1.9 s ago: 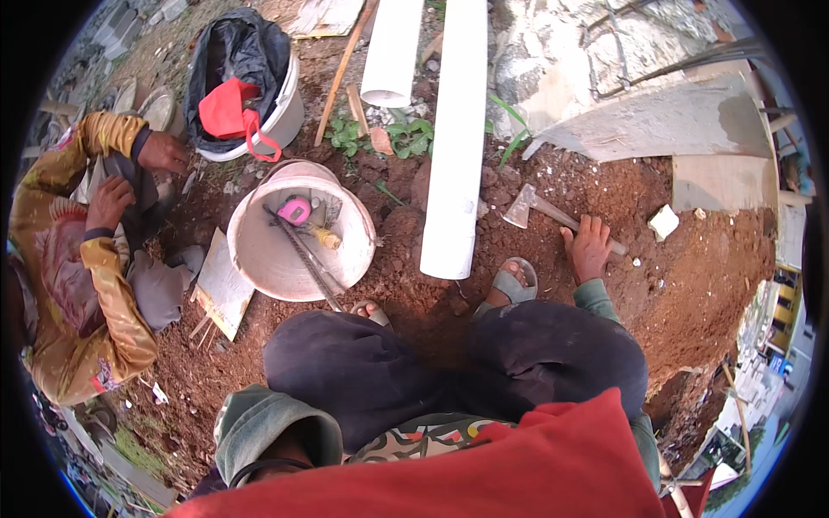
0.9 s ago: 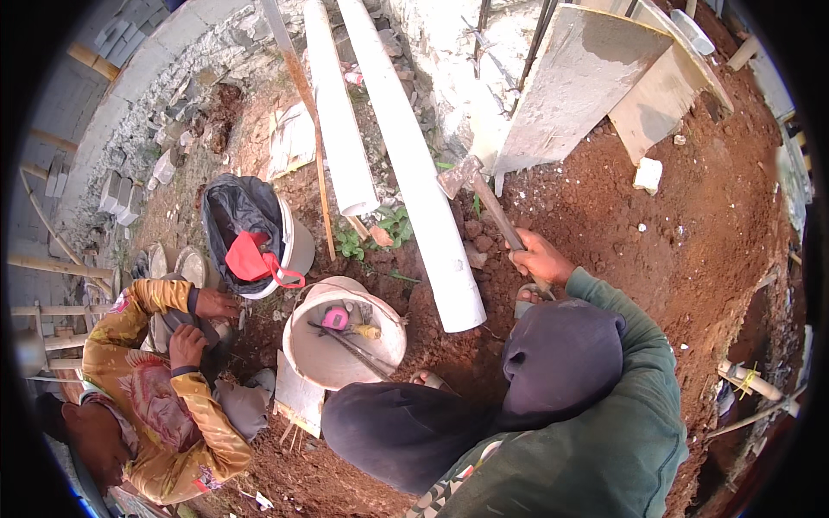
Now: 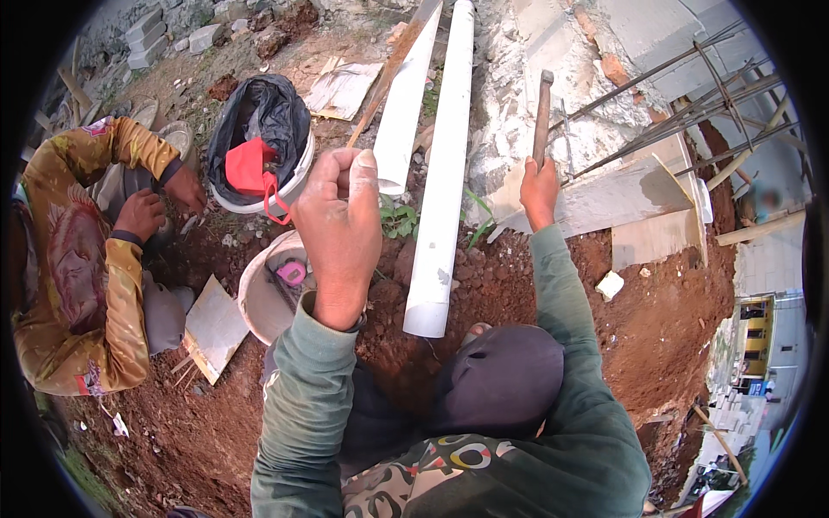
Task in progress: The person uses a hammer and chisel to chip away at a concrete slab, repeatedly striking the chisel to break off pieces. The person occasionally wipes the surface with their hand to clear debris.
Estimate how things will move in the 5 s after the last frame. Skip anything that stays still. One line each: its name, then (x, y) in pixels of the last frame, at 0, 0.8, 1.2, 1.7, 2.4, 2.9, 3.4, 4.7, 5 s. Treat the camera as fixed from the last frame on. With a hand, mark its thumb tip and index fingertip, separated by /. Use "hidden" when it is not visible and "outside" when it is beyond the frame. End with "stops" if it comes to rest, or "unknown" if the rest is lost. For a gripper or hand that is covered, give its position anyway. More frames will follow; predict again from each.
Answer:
wooden-handled hatchet hammer: (543, 119) (537, 121) (527, 119) (511, 115) (524, 107) (522, 124) (588, 88) (574, 92) (556, 97)
left hand: (367, 159)/(370, 166) (452, 205)/(436, 203) (456, 207)/(438, 202) (452, 245)/(439, 223) (443, 250)/(433, 224) (435, 253)/(432, 218) stops
right hand: (531, 157)/(538, 162) (531, 150)/(536, 162) (520, 154)/(529, 163) (499, 151)/(508, 160) (510, 150)/(513, 163) (509, 145)/(506, 163) (558, 124)/(563, 139) (556, 127)/(562, 143) (533, 149)/(539, 160)

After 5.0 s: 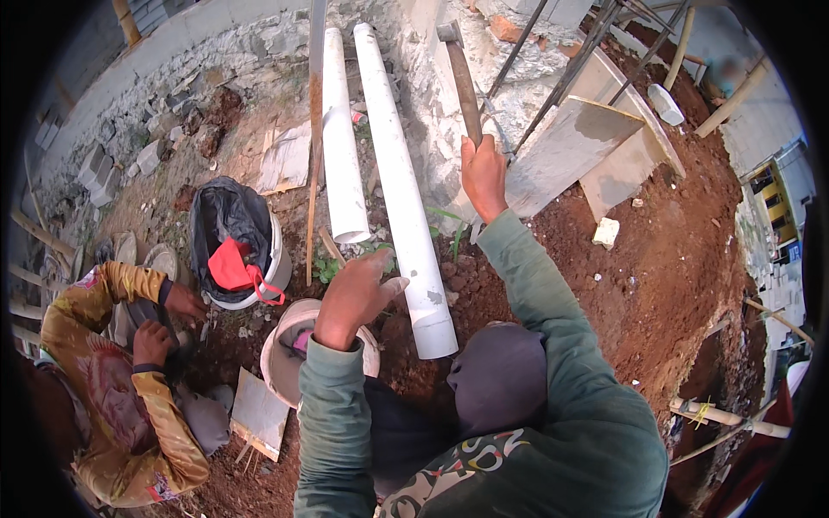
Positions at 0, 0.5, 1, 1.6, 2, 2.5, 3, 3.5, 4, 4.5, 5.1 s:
wooden-handled hatchet hammer: (464, 84) (509, 127) (510, 123) (525, 104) (514, 105) (539, 108) (536, 102) (568, 127) (487, 82) (449, 89) (478, 107)
left hand: (405, 283)/(390, 256) (401, 286)/(386, 258) (397, 290)/(383, 263) (408, 290)/(396, 260) (407, 292)/(395, 263) (406, 297)/(392, 266) (397, 296)/(387, 264) (396, 292)/(386, 256) (396, 293)/(387, 259) (383, 291)/(370, 261) (384, 292)/(369, 259)
right hand: (464, 145)/(476, 152) (477, 169)/(479, 175) (481, 163)/(478, 172) (492, 157)/(485, 168) (486, 158)/(478, 171) (495, 160)/(488, 167) (492, 161)/(488, 165) (507, 158)/(493, 169) (464, 145)/(471, 149) (437, 149)/(447, 148) (459, 145)/(457, 161)

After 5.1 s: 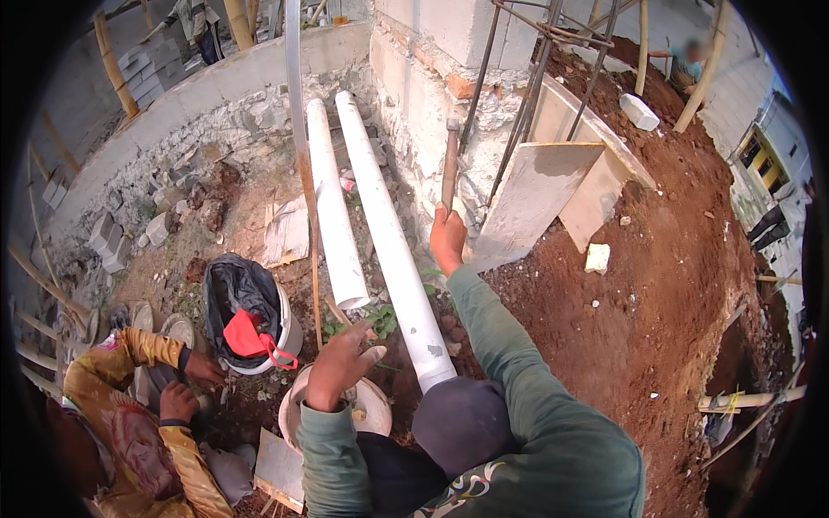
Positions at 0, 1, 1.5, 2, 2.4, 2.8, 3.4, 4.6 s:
wooden-handled hatchet hammer: (451, 166) (404, 125) (407, 95) (434, 99) (442, 109) (447, 117) (379, 103) (474, 173)
left hand: (382, 351)/(367, 322) (390, 347)/(376, 319) (419, 337)/(406, 315) (414, 337)/(401, 311) (412, 338)/(398, 312) (410, 338)/(395, 313) (415, 343)/(402, 316) (408, 347)/(396, 320)
right hand: (438, 205)/(440, 220) (427, 178)/(444, 183) (442, 155)/(461, 162) (445, 145)/(462, 157) (449, 147)/(467, 156) (451, 147)/(469, 161) (412, 155)/(433, 161) (471, 207)/(461, 226)

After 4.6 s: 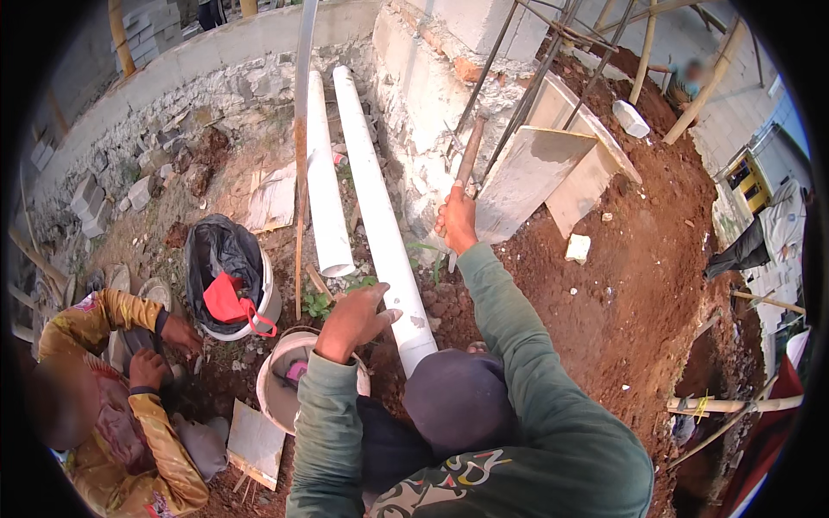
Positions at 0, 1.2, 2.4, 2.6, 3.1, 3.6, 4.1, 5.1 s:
wooden-handled hatchet hammer: (470, 152) (420, 122) (390, 129) (448, 140) (435, 132) (446, 274) (447, 316) (448, 290)
left hand: (395, 314)/(384, 286) (384, 315)/(373, 287) (386, 314)/(374, 288) (380, 310)/(367, 286) (397, 300)/(385, 277) (399, 294)/(385, 273) (440, 265)/(429, 248) (540, 332)/(521, 295)
right hand: (464, 184)/(452, 201) (427, 179)/(433, 188) (414, 178)/(428, 186) (447, 167)/(457, 180) (430, 181)/(437, 189) (442, 291)/(448, 291) (448, 338)/(454, 336) (486, 249)/(477, 247)

